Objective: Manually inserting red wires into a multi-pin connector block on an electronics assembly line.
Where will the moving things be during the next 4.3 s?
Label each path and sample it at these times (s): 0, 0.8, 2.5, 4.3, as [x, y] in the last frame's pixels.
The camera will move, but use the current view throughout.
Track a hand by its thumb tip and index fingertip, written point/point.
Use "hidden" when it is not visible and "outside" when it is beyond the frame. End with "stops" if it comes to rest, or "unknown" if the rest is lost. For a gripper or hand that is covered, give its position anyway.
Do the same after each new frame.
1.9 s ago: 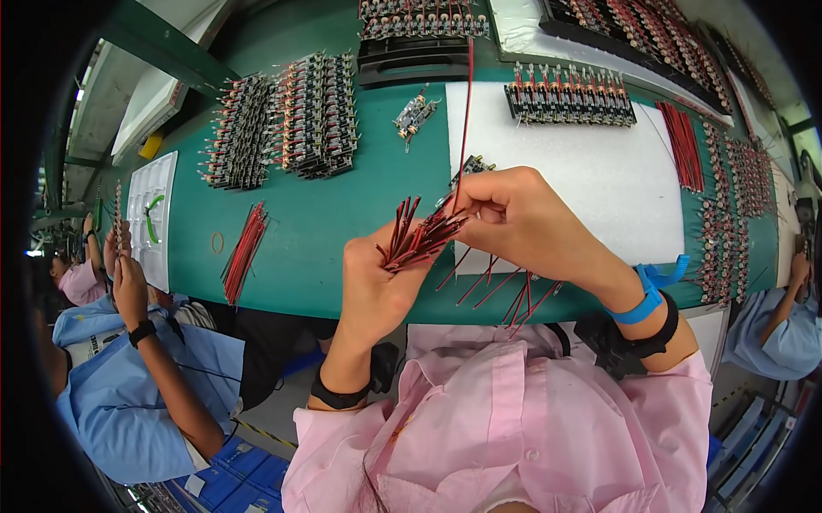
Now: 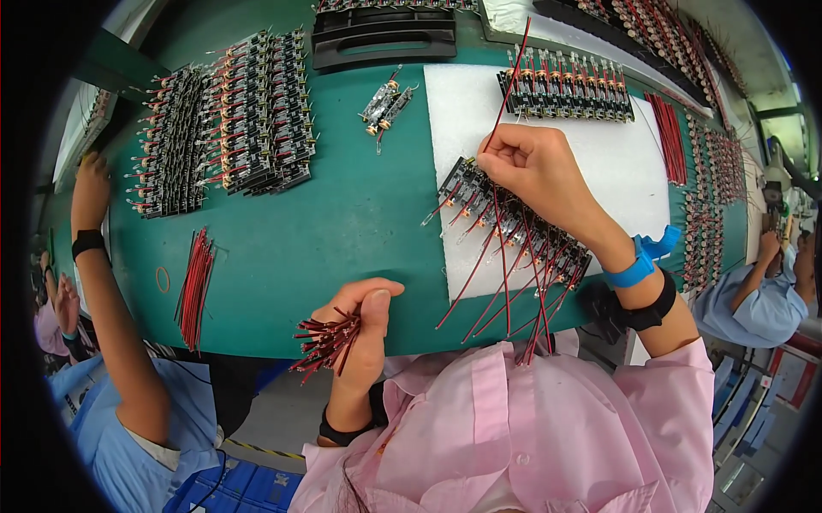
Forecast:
single red wire: [509, 85] [509, 85] [508, 134] [494, 139]

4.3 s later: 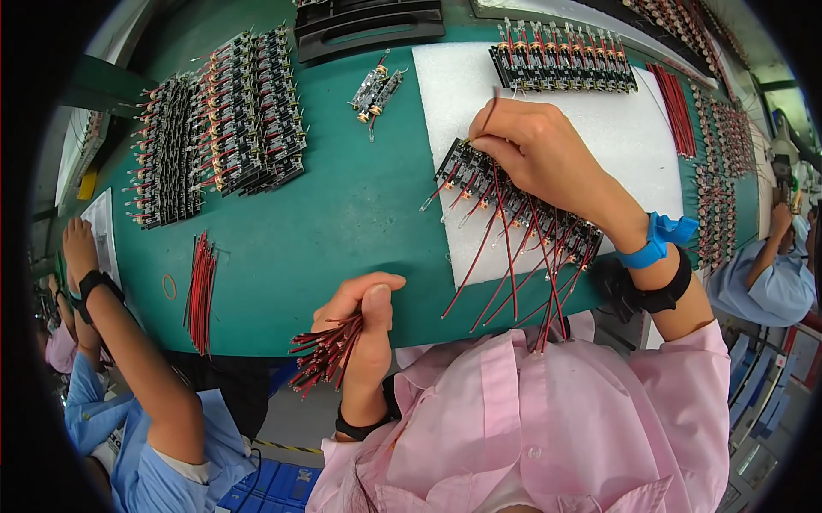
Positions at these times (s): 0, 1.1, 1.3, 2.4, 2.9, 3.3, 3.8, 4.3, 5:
bundle of red wires: hidden [331, 352] [330, 352] hidden [331, 342] [278, 371] [296, 297] [306, 290] [298, 271]
single red wire: [488, 115] [509, 119] [497, 117] [472, 113] [478, 88] [469, 235] [458, 233] [449, 235] [673, 247]
black circuit board strip: [518, 205] [518, 205] [518, 205] [518, 205] [518, 205] [518, 205] [518, 205] [531, 209] [764, 259]
right hand: [483, 142]/[485, 134] [483, 140]/[481, 133] [484, 138]/[482, 134] [483, 139]/[485, 137] [485, 141]/[489, 143] [496, 159]/[492, 153] [632, 219]/[629, 223] [587, 259]/[578, 274] [730, 281]/[719, 288]

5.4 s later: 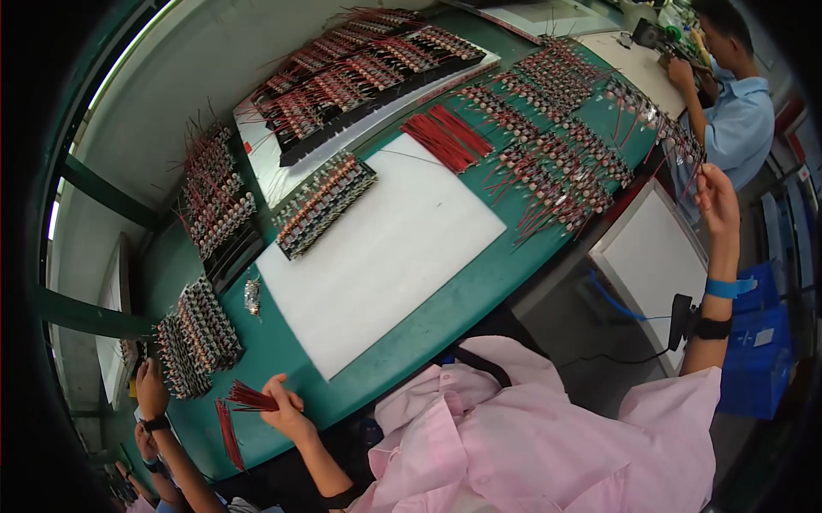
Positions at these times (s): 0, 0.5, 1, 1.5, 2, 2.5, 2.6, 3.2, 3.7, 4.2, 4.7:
bundle of red wires: [254, 399] [248, 404] [254, 408] [206, 403] [190, 305] [190, 299] [186, 299] [258, 321] [303, 311] [275, 318] [231, 372]
black circuit board strip: [656, 119] [633, 124] [619, 123] stops
black circuit board strip: hidden hidden hidden hidden hidden hidden [197, 350] [279, 347] [328, 321] stops
left hand: [272, 381]/[284, 380] [267, 385]/[277, 384] [270, 387]/[282, 386] [213, 401]/[227, 410] [196, 327]/[190, 329] [193, 323]/[188, 330] [191, 323]/[186, 330] [261, 349]/[258, 353] [313, 335]/[309, 345] [284, 329]/[284, 340] [271, 362]/[286, 364]
right hand: [706, 164]/[698, 169] [664, 153]/[658, 154] [662, 154]/[656, 153] [471, 336]/[467, 332] [401, 398]/[399, 397] [410, 393]/[409, 394] [411, 394]/[411, 394] [409, 354]/[407, 355] [437, 318]/[435, 317] [414, 327]/[406, 301] [408, 329]/[389, 298]

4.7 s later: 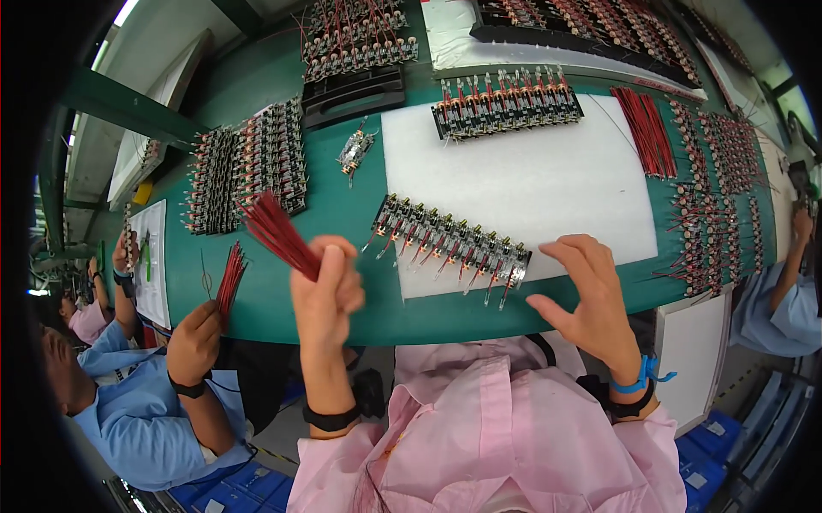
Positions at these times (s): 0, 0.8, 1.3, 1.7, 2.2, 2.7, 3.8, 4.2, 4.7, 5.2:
bundle of red wires: [283, 237] [430, 245] [493, 250] [509, 277] [337, 265] [354, 292] [335, 299] [330, 300] [262, 280] [284, 229]
single red wire: hidden [563, 189] [566, 202] [577, 201] [446, 176] [405, 133] [406, 134] [406, 136] [389, 279] [370, 263]
left hand: [346, 249]/[362, 258] [463, 264]/[474, 261] [504, 281]/[504, 277] [492, 294]/[495, 275] [379, 268]/[387, 260] [370, 286]/[372, 272] [360, 285]/[366, 273] [360, 284]/[367, 274] [296, 278]/[318, 281] [308, 249]/[330, 255]
right hand: [536, 297]/[545, 256] [537, 245]/[540, 250] [521, 265]/[524, 264] [516, 277]/[517, 276] [440, 222]/[451, 226] [415, 192]/[426, 194] [419, 192]/[430, 191] [417, 197]/[423, 195] [421, 211]/[412, 203] [522, 265]/[523, 217]

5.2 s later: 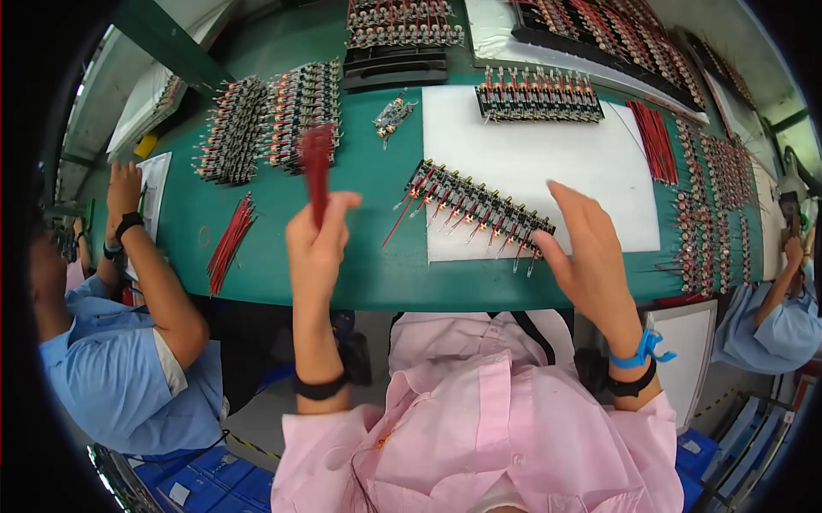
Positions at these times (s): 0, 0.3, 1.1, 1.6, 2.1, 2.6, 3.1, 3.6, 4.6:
bundle of red wires: [316, 173] [375, 147] [447, 212] [408, 221] [474, 217] [472, 240] [417, 320] [415, 320] [423, 325]
single red wire: [399, 221] [394, 221] [422, 209] stops
single red wire: hidden hidden hidden [543, 173] [550, 175] [542, 178] [491, 102] stops
left hand: [339, 196]/[358, 209] [384, 176]/[398, 195] [492, 225]/[530, 241] [466, 222]/[495, 221] [498, 245]/[497, 251] [480, 258]/[476, 255] [447, 289]/[418, 293] stops
right hand: [549, 237]/[557, 191] [558, 255]/[562, 215] [529, 274]/[531, 269] [536, 253]/[537, 258] [518, 235]/[517, 239] [495, 251]/[499, 254] [479, 164]/[487, 165] stops

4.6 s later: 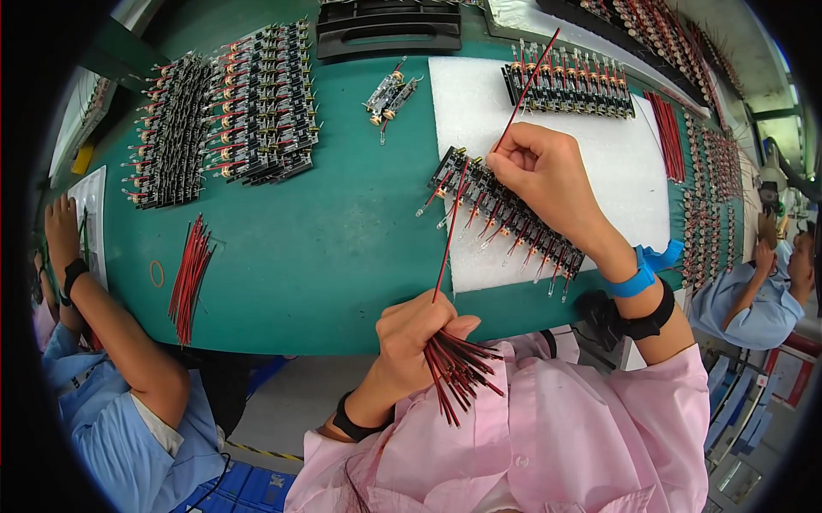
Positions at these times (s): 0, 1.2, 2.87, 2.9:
single red wire: [525, 90] [537, 102] [532, 96] [533, 95]

